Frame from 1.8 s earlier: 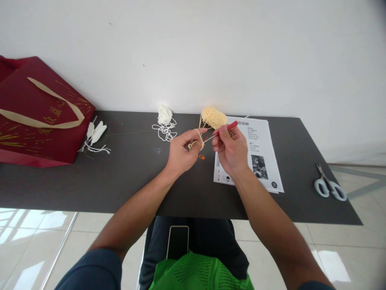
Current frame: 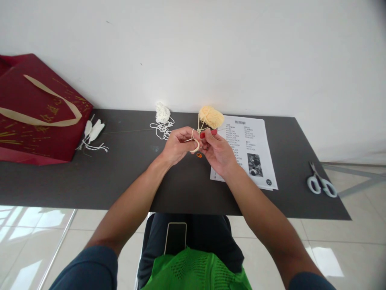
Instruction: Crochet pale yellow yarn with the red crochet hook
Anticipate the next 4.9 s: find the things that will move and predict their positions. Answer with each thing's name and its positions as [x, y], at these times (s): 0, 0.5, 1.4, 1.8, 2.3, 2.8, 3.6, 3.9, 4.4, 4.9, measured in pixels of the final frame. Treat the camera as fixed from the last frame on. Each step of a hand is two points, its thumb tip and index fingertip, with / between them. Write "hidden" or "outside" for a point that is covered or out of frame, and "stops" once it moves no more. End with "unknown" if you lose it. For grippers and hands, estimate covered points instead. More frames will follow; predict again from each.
red crochet hook: [209, 134] [201, 126] [195, 122] [189, 118] [188, 118] [185, 118] [186, 120] [187, 120] [189, 121] [192, 121]
orange stitch marker: [199, 155] [199, 153] [202, 139] [203, 130] [203, 133] [204, 135] [202, 137] [201, 138] [206, 137] [205, 140]
right hand: [208, 128]/[203, 138] [200, 156]/[197, 154] [203, 138]/[203, 136] [200, 134]/[204, 129] [204, 134]/[204, 132] [204, 136]/[204, 136] [201, 140]/[202, 139] [201, 143]/[203, 141] [201, 141]/[206, 140] [201, 143]/[209, 142]

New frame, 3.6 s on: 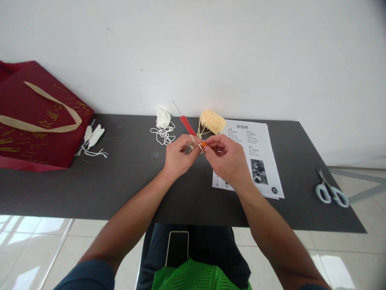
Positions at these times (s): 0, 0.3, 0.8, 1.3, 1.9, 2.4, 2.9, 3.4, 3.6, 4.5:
red crochet hook: [188, 126] [189, 126] [190, 127] [193, 127] [194, 128] stops
left hand: [203, 148]/[201, 143] [206, 148]/[201, 143] [206, 148]/[202, 144] [206, 150]/[204, 146] [205, 151]/[205, 147] [205, 151]/[205, 147] [203, 151]/[205, 146] [204, 151]/[203, 146] [205, 150]/[203, 146] [204, 153]/[205, 151]
right hand: [203, 147]/[204, 145] [203, 149]/[205, 148] [203, 148]/[208, 147] [203, 151]/[211, 149] [205, 153]/[213, 151] [204, 152]/[213, 149] [203, 150]/[213, 149] [201, 148]/[213, 148] [202, 146]/[211, 147] [205, 147]/[207, 148]

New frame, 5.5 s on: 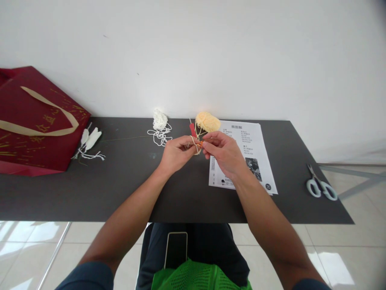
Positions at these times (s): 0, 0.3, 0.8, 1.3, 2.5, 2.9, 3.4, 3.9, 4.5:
red crochet hook: [193, 130] [192, 130] [190, 130] [190, 132] [215, 138] [213, 141] [213, 139] [214, 144] [211, 144]
left hand: [202, 148]/[200, 144] [197, 147]/[199, 144] [197, 146]/[199, 148] [196, 146]/[199, 149] [198, 145]/[196, 135] [198, 144]/[193, 127] [202, 143]/[193, 128] [200, 144]/[194, 129] [199, 145]/[196, 130]
right hand: [201, 144]/[203, 140] [199, 143]/[201, 143] [200, 143]/[200, 142] [201, 143]/[200, 141] [207, 136]/[210, 139] [199, 141]/[202, 137] [197, 143]/[203, 136] [198, 143]/[204, 140] [196, 145]/[199, 140]

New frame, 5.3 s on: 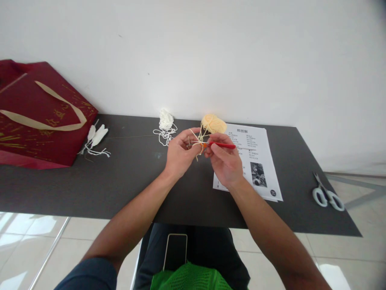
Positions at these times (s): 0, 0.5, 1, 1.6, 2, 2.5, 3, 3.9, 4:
red crochet hook: [223, 145] [220, 143] [226, 142] [232, 145] [229, 151] [221, 157] [215, 160] [223, 145] [225, 143]
orange stitch marker: [205, 146] [204, 145] [203, 145] [204, 144] [203, 143] [199, 138] [197, 137] [201, 134] [202, 134]
left hand: [203, 146]/[201, 130] [202, 145]/[199, 129] [201, 145]/[200, 131] [200, 146]/[199, 131] [200, 145]/[198, 132] [194, 140]/[191, 130] [196, 139]/[190, 131] [200, 139]/[197, 128] [202, 140]/[198, 128]
right hand: [212, 144]/[213, 137] [213, 139]/[210, 140] [218, 136]/[213, 140] [220, 140]/[220, 144] [214, 148]/[215, 147] [206, 153]/[205, 148] [201, 154]/[200, 147] [209, 145]/[211, 140] [212, 142]/[215, 138]

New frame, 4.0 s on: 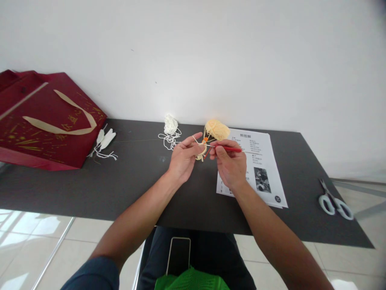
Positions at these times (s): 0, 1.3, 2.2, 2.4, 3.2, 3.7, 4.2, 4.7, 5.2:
red crochet hook: [229, 148] [234, 149] [231, 146] [230, 147] [228, 148] [220, 161] [228, 147] [233, 146] [234, 146]
orange stitch marker: [206, 139] [205, 154] [207, 148] [206, 147] [208, 146] [206, 142] [207, 149] [206, 148] [205, 155]
left hand: [205, 145]/[202, 133] [202, 153]/[204, 140] [207, 149]/[205, 145] [205, 146]/[204, 143] [206, 146]/[201, 133] [203, 142]/[200, 132] [205, 146]/[201, 133] [205, 147]/[202, 135] [204, 152]/[206, 144]
right hand: [216, 147]/[219, 143] [219, 149]/[225, 148] [223, 142]/[223, 144] [221, 142]/[222, 144] [217, 144]/[217, 144] [208, 156]/[209, 149] [218, 145]/[217, 144] [221, 145]/[224, 145] [222, 148]/[225, 147]

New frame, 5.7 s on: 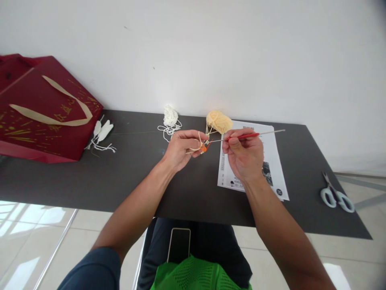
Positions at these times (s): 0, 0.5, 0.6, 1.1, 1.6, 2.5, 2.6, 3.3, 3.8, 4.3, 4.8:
red crochet hook: [244, 137] [244, 140] [245, 140] [245, 140] [245, 142] [240, 144] [240, 143] [233, 142] [229, 139] [228, 140] [223, 154]
orange stitch marker: [204, 149] [208, 145] [209, 144] [209, 144] [209, 142] [209, 140] [209, 140] [206, 134] [206, 136] [205, 135] [208, 134]
left hand: [204, 144]/[208, 139] [206, 140]/[207, 134] [207, 140]/[208, 134] [208, 140]/[209, 132] [208, 139]/[208, 128] [207, 138]/[206, 123] [207, 138]/[205, 122] [205, 135]/[197, 117] [207, 137]/[202, 126] [206, 136]/[200, 121] [205, 133]/[201, 123]
right hand: [232, 137]/[234, 137] [229, 140]/[233, 139] [229, 140]/[233, 140] [227, 141]/[233, 140] [226, 143]/[232, 141] [223, 145]/[229, 141] [223, 144]/[229, 140] [220, 140]/[222, 135] [222, 135]/[220, 134] [218, 138]/[217, 136] [209, 149]/[210, 142]

